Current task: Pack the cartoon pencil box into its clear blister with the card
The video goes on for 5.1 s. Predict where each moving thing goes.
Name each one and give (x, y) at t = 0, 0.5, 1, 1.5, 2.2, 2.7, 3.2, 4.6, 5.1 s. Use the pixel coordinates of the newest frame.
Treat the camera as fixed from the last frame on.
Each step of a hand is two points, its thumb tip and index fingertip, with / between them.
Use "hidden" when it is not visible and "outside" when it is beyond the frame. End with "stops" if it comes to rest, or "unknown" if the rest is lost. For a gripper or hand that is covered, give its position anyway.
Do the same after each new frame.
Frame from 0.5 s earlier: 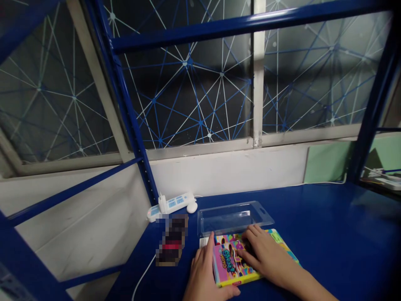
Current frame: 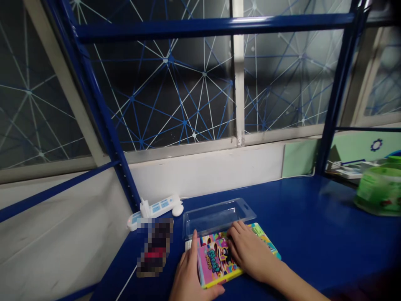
colorful cartoon pencil box: (234, 256) (232, 255) (233, 251) (237, 252) (235, 250) (240, 244) (235, 251) (238, 249) (241, 242)
right hand: (230, 241)/(230, 244) (232, 234)/(229, 236) (248, 244)/(247, 247) (280, 273)/(272, 227) (271, 245)/(264, 236) (272, 244)/(275, 239) (268, 267)/(259, 242) (273, 258)/(267, 227) (277, 246)/(272, 241)

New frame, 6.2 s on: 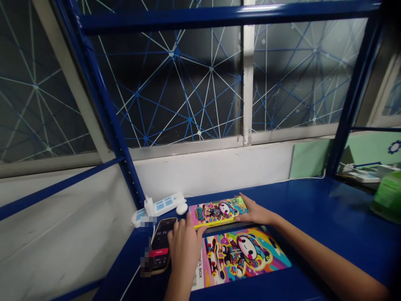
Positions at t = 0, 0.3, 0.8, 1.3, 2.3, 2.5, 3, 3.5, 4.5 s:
colorful cartoon pencil box: (219, 212) (220, 217) (225, 216) (220, 220) (217, 224) stops
printed cartoon backing card: (239, 255) (239, 255) (239, 257) (252, 263) (284, 229) (290, 232) (293, 218) (291, 221) (278, 221)
left hand: (200, 227)/(191, 215) (198, 225)/(194, 221) (222, 214)/(221, 207) (236, 217)/(232, 209) (247, 226)/(243, 218) (250, 225)/(243, 211) (248, 224)/(246, 215) (248, 225)/(244, 215) (231, 226)/(228, 218)
right hand: (236, 219)/(235, 196) (237, 216)/(237, 197) (236, 234)/(233, 232) (253, 259)/(251, 241) (260, 212)/(265, 214) (252, 215)/(257, 218) (259, 208)/(260, 206) (256, 208)/(258, 206) (240, 207)/(239, 203)

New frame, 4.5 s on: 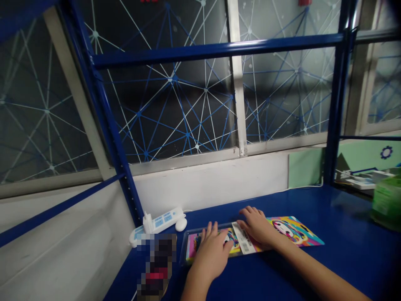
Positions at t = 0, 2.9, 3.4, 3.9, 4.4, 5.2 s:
colorful cartoon pencil box: (216, 243) (231, 260) (229, 250) (230, 248) (227, 252) (224, 257)
printed cartoon backing card: (276, 234) (235, 270) (229, 242) (230, 240) (231, 251) (265, 236)
clear plastic blister: (218, 243) (234, 264) (230, 247) (230, 248) (231, 255) (225, 259)
left hand: (231, 242)/(227, 233) (203, 274)/(198, 257) (197, 260)/(190, 248) (191, 259)/(185, 251) (192, 266)/(190, 257) (190, 263)/(192, 248)
right hand: (239, 221)/(239, 216) (259, 259)/(257, 242) (259, 251)/(260, 236) (268, 246)/(266, 235) (262, 249)/(262, 241) (255, 251)/(241, 239)

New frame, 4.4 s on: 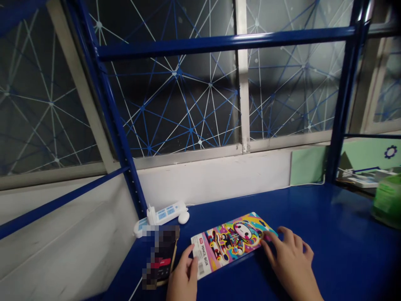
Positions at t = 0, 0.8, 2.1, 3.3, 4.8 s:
colorful cartoon pencil box: (230, 242) (227, 247) (227, 237) (229, 228) (228, 221)
printed cartoon backing card: (233, 242) (267, 229) (285, 218) hidden (238, 257)
clear plastic blister: (233, 246) (228, 249) (230, 238) (231, 227) (230, 225)
left hand: (196, 255)/(193, 247) (194, 251)/(195, 239) (231, 249)/(230, 231) (220, 230)/(219, 223) (209, 228)/(211, 217)
right hand: (264, 241)/(264, 233) (256, 243)/(243, 232) (281, 230)/(264, 222) unknown

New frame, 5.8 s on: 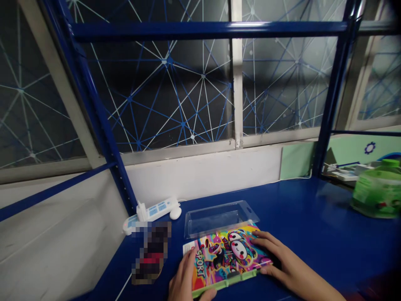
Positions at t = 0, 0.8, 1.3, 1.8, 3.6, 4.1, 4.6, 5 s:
colorful cartoon pencil box: (229, 262) (233, 263) (231, 264) (237, 269) (232, 265) (230, 260) (229, 248) (216, 212)
left hand: (199, 289)/(195, 250) (206, 290)/(180, 245) (198, 275)/(195, 255) (208, 282)/(196, 250) unknown
right hand: (263, 268)/(253, 240) (257, 230)/(250, 236) (262, 258)/(256, 242) (261, 240)/(257, 233) (282, 293)/(266, 239) (265, 255)/(259, 246) (263, 250)/(257, 230) (239, 212)/(235, 205)

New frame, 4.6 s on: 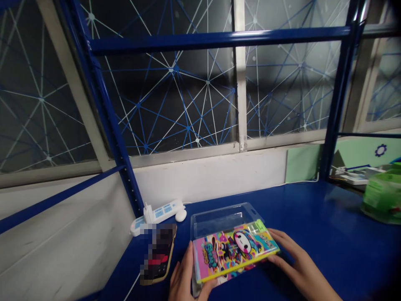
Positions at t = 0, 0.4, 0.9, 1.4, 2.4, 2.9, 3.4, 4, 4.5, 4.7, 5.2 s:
colorful cartoon pencil box: (236, 251) (222, 214) (221, 221) (226, 222) (220, 229) (223, 234) stops
printed cartoon backing card: (235, 260) (235, 260) (235, 260) (238, 262) (281, 270) (297, 227) (288, 222) (287, 226) (272, 228) stops
clear plastic blister: (226, 219) (226, 219) (226, 219) (227, 222) (222, 229) (226, 234) stops
left hand: (201, 276)/(189, 243) (203, 227)/(197, 212) (200, 232)/(201, 219) (228, 218)/(224, 208) (226, 223)/(221, 220) (233, 234)/(227, 229) (233, 237)/(230, 225) (233, 235)/(230, 221) (242, 230)/(237, 215) (233, 219)/(231, 212) (186, 239)/(183, 230)
right hand: (270, 253)/(263, 233) (244, 215)/(241, 208) (245, 221)/(243, 209) (244, 282)/(231, 255) (254, 251)/(260, 244) (268, 216)/(273, 218) (265, 212)/(266, 211) (263, 212)/(264, 212) (251, 215)/(252, 212) (242, 215)/(244, 209) (247, 246)/(245, 229)

